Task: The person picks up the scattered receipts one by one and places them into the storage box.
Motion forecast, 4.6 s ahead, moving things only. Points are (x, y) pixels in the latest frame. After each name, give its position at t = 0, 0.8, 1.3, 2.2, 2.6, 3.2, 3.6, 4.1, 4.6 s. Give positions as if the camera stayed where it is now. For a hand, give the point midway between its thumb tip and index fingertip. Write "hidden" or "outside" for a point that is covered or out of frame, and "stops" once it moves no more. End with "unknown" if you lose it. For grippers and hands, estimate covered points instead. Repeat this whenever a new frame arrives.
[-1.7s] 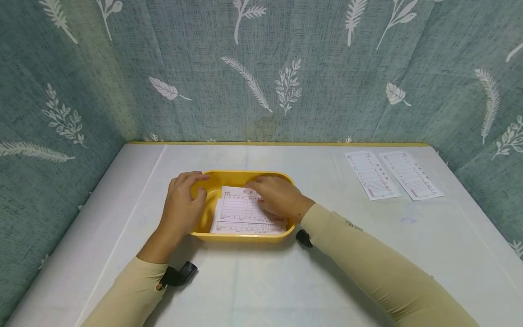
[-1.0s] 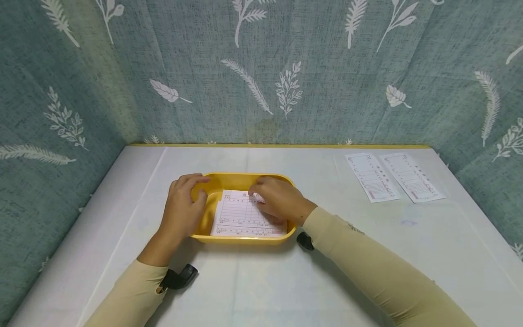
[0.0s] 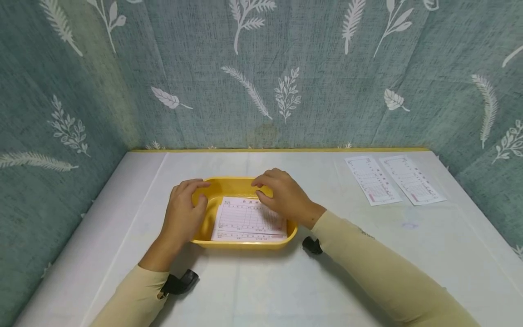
right hand: (249, 189) (283, 186) (297, 181) (317, 170) (324, 167) (334, 167) (339, 168) (345, 167) (359, 168)

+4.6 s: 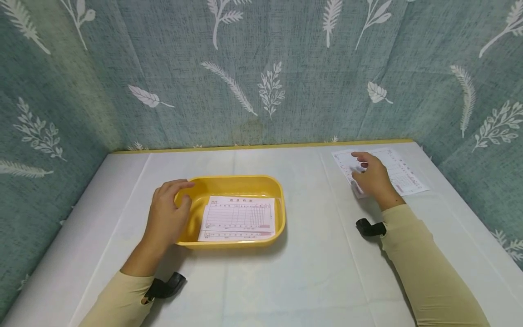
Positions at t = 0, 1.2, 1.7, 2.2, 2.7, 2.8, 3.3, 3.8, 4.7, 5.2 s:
white receipt with red print: (354, 170) (356, 171) (355, 170) (348, 171) (341, 170) (339, 170) (331, 168) (325, 167) (312, 171) (305, 173)
right hand: (344, 163) (355, 171) (354, 170) (357, 165) (350, 165) (348, 165) (343, 162) (338, 159) (324, 161) (317, 162)

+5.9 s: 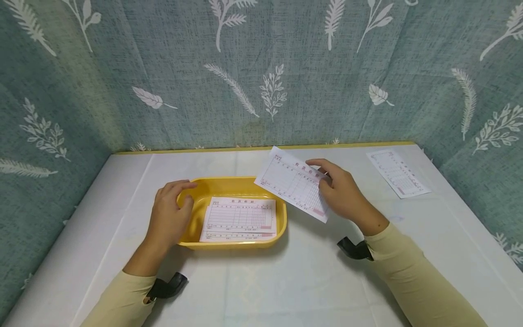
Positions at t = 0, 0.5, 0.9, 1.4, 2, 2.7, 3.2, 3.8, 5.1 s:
white receipt with red print: (294, 183) (284, 191) (270, 200) (253, 208) (237, 217) (229, 225) (228, 227) (230, 227) (233, 229)
right hand: (307, 171) (295, 179) (279, 185) (257, 190) (240, 197) (234, 210) (231, 215) (232, 216) (233, 205)

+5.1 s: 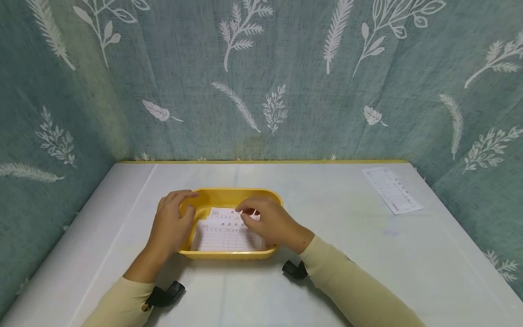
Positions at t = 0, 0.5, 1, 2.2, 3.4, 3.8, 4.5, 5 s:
right hand: (234, 213) (259, 197) (279, 194) (327, 181) (377, 182) (389, 189) (398, 196) (398, 197)

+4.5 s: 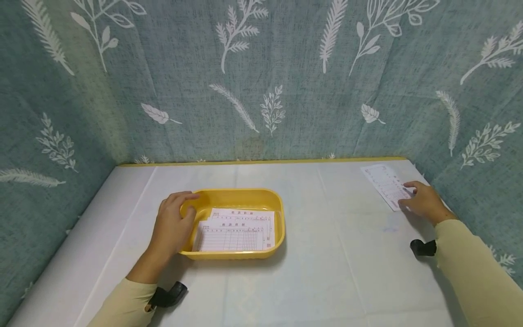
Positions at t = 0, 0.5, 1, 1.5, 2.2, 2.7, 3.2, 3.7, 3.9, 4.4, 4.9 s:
white receipt with red print: (390, 186) (389, 186) (388, 183) (388, 183) (379, 181) (369, 182) (360, 182) (352, 182) (347, 182) (338, 184) (327, 187)
right hand: (396, 194) (397, 194) (398, 193) (400, 192) (397, 187) (389, 184) (380, 183) (372, 182) (367, 183) (359, 183) (349, 183)

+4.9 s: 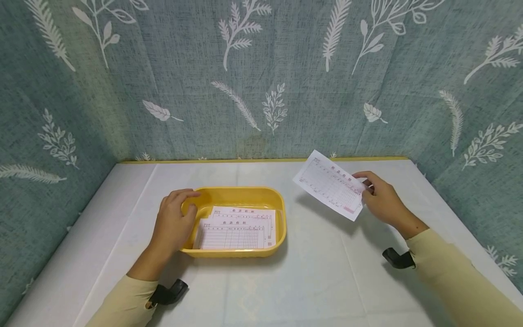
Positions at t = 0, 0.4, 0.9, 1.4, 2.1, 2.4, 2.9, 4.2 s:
white receipt with red print: (330, 185) (321, 187) (308, 192) (298, 197) (281, 202) (273, 204) (263, 205) (249, 214)
right hand: (351, 182) (342, 183) (330, 187) (320, 190) (303, 193) (294, 194) (283, 194) (264, 197)

